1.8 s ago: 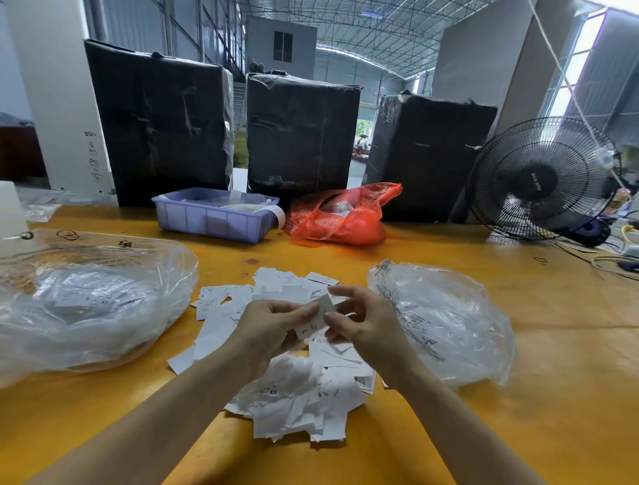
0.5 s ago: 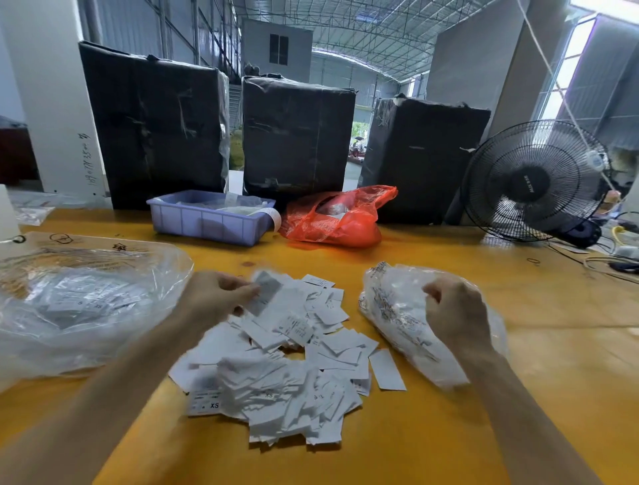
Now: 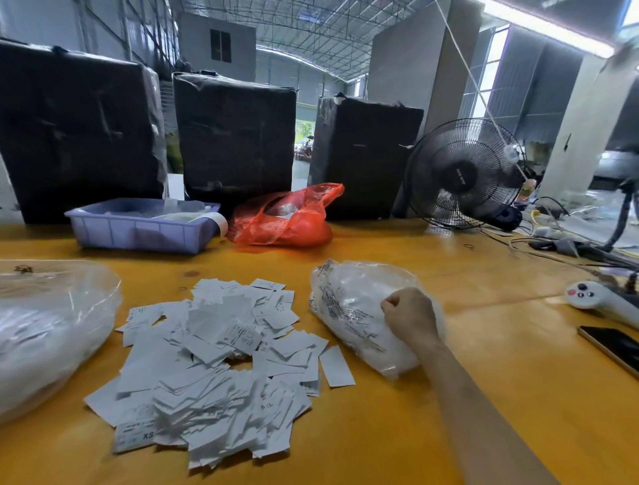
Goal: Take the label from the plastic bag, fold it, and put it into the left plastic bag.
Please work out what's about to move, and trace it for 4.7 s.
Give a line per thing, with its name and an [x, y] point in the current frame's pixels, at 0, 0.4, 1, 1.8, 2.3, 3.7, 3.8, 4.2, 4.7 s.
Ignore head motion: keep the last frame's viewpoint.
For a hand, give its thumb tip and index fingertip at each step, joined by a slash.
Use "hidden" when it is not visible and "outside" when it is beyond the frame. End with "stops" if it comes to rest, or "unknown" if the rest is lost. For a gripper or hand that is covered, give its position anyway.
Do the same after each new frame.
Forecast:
white printed label: hidden hidden hidden hidden hidden [295, 319] [293, 314] [281, 318] [278, 321]
small clear plastic sleeve: hidden hidden [263, 335] [238, 324] [239, 327] [258, 335] [259, 335] [263, 343] [265, 342]

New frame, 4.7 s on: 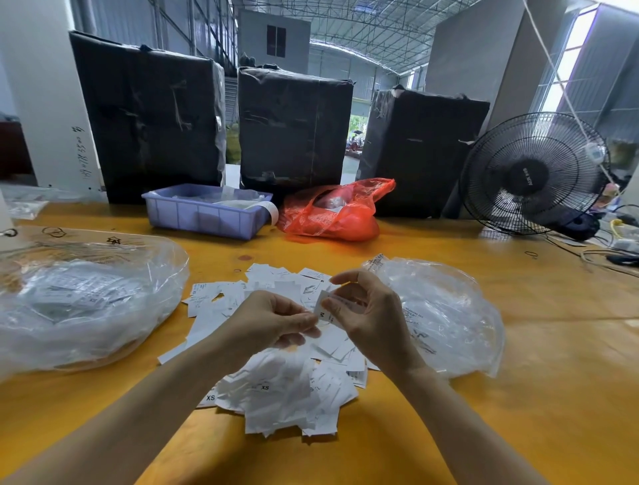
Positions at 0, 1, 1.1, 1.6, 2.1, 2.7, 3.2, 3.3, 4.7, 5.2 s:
white printed label: [330, 309] [331, 310] [329, 317] [318, 331] [306, 322] [296, 328] [297, 326] [306, 319] hidden hidden
small clear plastic sleeve: [316, 328] [315, 326] [315, 327] [314, 331] [305, 324] [296, 328] [297, 326] [306, 319] hidden hidden
left hand: [317, 317]/[318, 322] [316, 313]/[317, 320] [316, 313]/[317, 320] [316, 314]/[319, 322] [308, 303]/[310, 318] [306, 300]/[308, 314] [304, 293]/[311, 305] [307, 303]/[308, 314] unknown
right hand: [322, 300]/[329, 281] [322, 300]/[329, 282] [318, 306]/[323, 287] [305, 324]/[317, 289] [308, 318]/[312, 299] [303, 317]/[307, 304] [313, 313]/[312, 308] [321, 309]/[322, 302] [426, 295]/[430, 299] [433, 299]/[432, 288]

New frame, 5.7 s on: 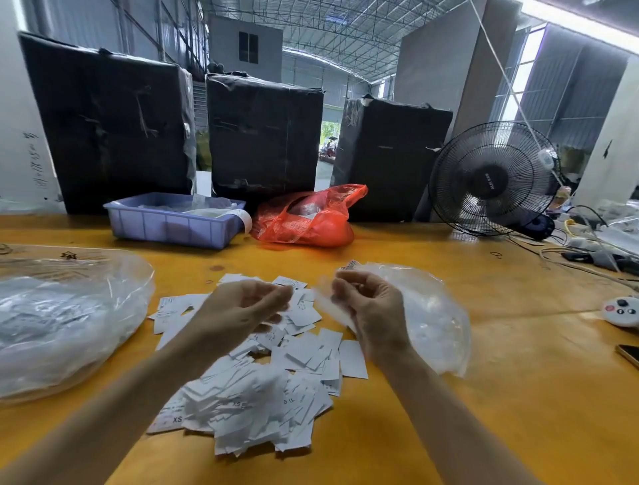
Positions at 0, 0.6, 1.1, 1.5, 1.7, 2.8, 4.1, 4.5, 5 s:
white printed label: hidden hidden hidden hidden hidden [301, 315] [306, 315] [295, 330] [285, 328]
small clear plastic sleeve: [329, 298] [287, 330] [277, 325] [276, 328] [275, 331] [277, 331] [288, 341] [287, 340] [283, 330]
left hand: [291, 293]/[291, 296] [293, 323]/[279, 332] [282, 308]/[282, 314] [285, 318]/[277, 321] [282, 324]/[268, 324] [282, 319]/[278, 322] [291, 331]/[294, 332] [290, 329]/[289, 336] [284, 315]/[288, 323]
right hand: [332, 284]/[335, 275] [285, 317]/[284, 300] [418, 294]/[415, 290] [375, 282]/[371, 269] [297, 336]/[297, 325] [304, 307]/[304, 306] [302, 301]/[295, 296] [294, 317]/[282, 314] [298, 312]/[294, 301]

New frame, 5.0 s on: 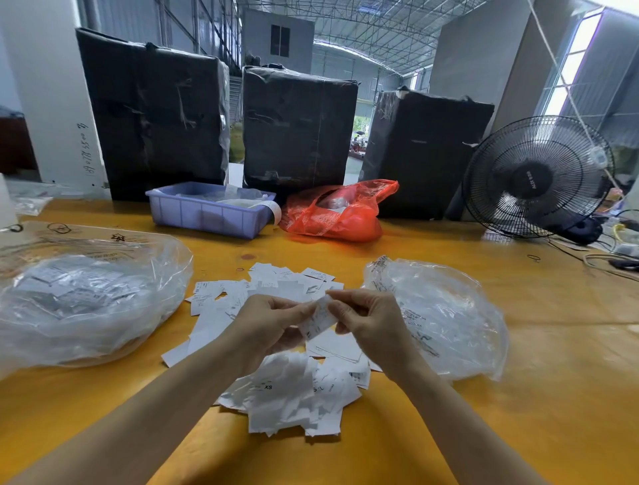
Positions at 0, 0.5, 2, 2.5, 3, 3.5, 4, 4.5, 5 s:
white printed label: [316, 318] [305, 324] [307, 312] hidden hidden hidden hidden hidden hidden
small clear plastic sleeve: hidden hidden hidden hidden [351, 295] [322, 324] [309, 318] [298, 318] [297, 319]
left hand: [317, 305]/[320, 314] [304, 292]/[312, 306] [311, 297]/[308, 303] [128, 249]/[124, 253] [251, 239]/[237, 235] [318, 308]/[317, 318] [309, 312]/[304, 303] [297, 313]/[296, 309] [302, 317]/[291, 304]
right hand: [329, 303]/[326, 292] [300, 329]/[302, 288] [357, 288]/[352, 288] [442, 306]/[447, 327] [353, 281]/[345, 288] [327, 286]/[307, 305] [317, 320]/[324, 299] [345, 305]/[343, 294] [339, 337]/[334, 320]

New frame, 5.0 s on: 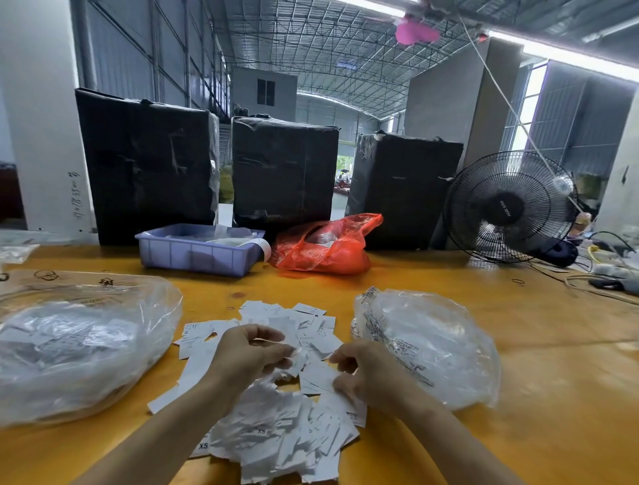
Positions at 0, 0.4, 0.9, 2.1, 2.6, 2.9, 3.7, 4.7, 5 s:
white printed label: hidden [331, 362] [336, 316] [329, 326] [329, 326] [323, 334] [326, 329] [323, 334] [317, 344]
small clear plastic sleeve: [290, 356] [277, 349] [291, 350] [304, 355] [307, 357] [302, 356] stops
left hand: [294, 353]/[282, 340] [279, 342]/[274, 328] [303, 349]/[292, 334] [309, 359]/[302, 339] [311, 363]/[306, 339] [308, 358]/[303, 338] [313, 356]/[302, 340] [314, 353]/[304, 338] [307, 349]/[298, 337]
right hand: [332, 373]/[326, 355] [338, 346]/[330, 331] [332, 322]/[325, 325] [325, 329]/[327, 326] [325, 329]/[327, 326] [320, 338]/[322, 335] [323, 333]/[324, 329] [320, 334]/[328, 339] [313, 348]/[325, 353]

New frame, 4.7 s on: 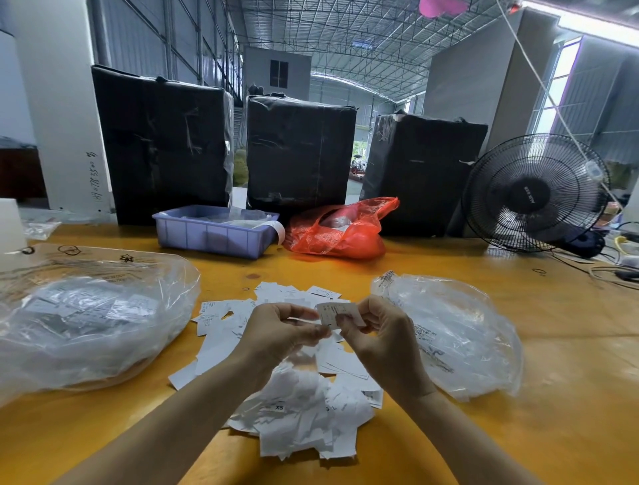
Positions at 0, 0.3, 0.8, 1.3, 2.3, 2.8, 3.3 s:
white printed label: [340, 315] [334, 325] [339, 326] [348, 316] [338, 331] [332, 334] [320, 343]
left hand: [332, 334]/[321, 319] [325, 330]/[315, 317] [329, 334]/[320, 324] [331, 334]/[323, 322] [324, 327]/[319, 318] [326, 330]/[323, 326] [330, 312]/[335, 325]
right hand: [337, 316]/[346, 320] [330, 329]/[342, 334] [325, 330]/[334, 325] [340, 318]/[347, 320] [330, 334]/[338, 334] [322, 334]/[319, 313] [323, 318]/[321, 297]

